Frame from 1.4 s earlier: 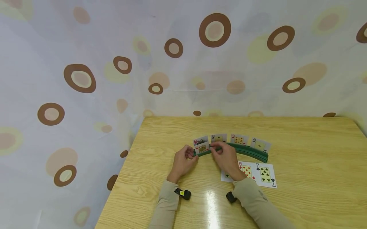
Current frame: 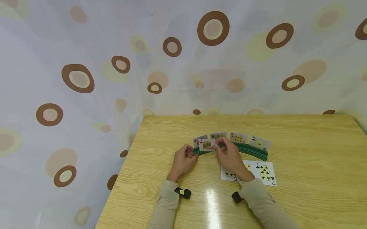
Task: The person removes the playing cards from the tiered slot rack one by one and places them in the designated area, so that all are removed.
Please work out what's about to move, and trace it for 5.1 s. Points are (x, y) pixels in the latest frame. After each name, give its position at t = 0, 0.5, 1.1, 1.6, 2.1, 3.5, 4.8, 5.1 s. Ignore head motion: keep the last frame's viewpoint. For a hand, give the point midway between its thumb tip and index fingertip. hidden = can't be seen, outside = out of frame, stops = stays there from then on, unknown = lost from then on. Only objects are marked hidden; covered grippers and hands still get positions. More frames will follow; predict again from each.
jack of hearts playing card: (207, 145) (218, 146) (230, 152) (243, 158) (256, 161) (285, 173) stops
right hand: (218, 144) (228, 145) (241, 150) (254, 156) (267, 159) (296, 168) (293, 170) (290, 167)

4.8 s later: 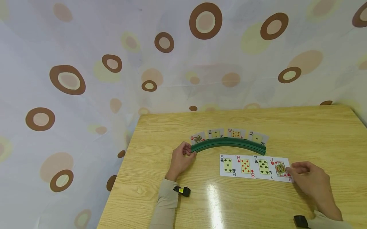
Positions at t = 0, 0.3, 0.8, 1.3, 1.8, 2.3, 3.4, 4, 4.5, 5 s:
ace of clubs playing card: (258, 138) (258, 138) (258, 138) (258, 138) (257, 139) (250, 144) (231, 183) (229, 189) stops
right hand: (291, 163) (288, 161) (278, 152) (268, 145) (267, 143) (259, 151) (241, 183) (240, 185) (238, 188) (239, 183)

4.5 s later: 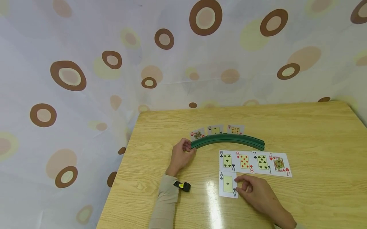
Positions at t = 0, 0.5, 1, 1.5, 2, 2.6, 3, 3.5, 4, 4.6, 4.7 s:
ten of diamonds playing card: (236, 130) (236, 130) (236, 130) (236, 130) (236, 130) (236, 130) (239, 132) (241, 142) (244, 155) (248, 167) (249, 169)
right hand: (237, 183) (238, 178) (243, 154) (245, 139) (248, 130) (246, 128) (250, 129) (252, 140) (254, 150) (258, 161) (259, 164)

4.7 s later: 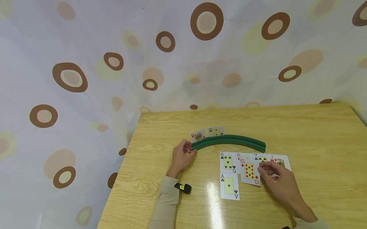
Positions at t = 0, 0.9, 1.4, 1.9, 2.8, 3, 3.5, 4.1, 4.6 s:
ten of diamonds playing card: (249, 170) (250, 184) (249, 185) stops
right hand: (260, 165) (258, 173) (257, 174) (257, 173) (249, 157) (245, 152) (238, 141) (229, 133) (227, 131)

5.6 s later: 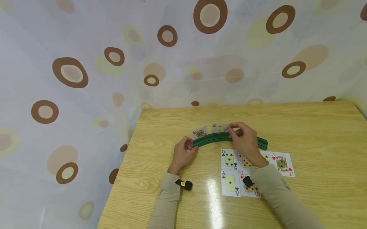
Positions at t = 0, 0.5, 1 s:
two of spades playing card: (221, 128) (227, 133) (240, 143)
right hand: (231, 127) (237, 132) (248, 140)

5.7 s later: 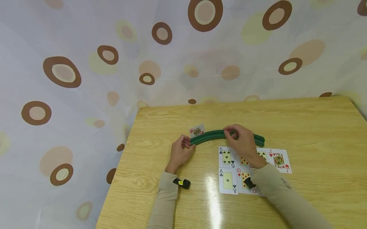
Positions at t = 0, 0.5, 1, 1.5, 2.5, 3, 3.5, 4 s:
queen of hearts playing card: (197, 131) (197, 131) (197, 131) (197, 132) (199, 130) (212, 128) (224, 135) (239, 146)
right hand: (227, 130) (213, 130) (210, 129) (208, 130) (211, 130) (223, 130) (236, 136) (250, 146)

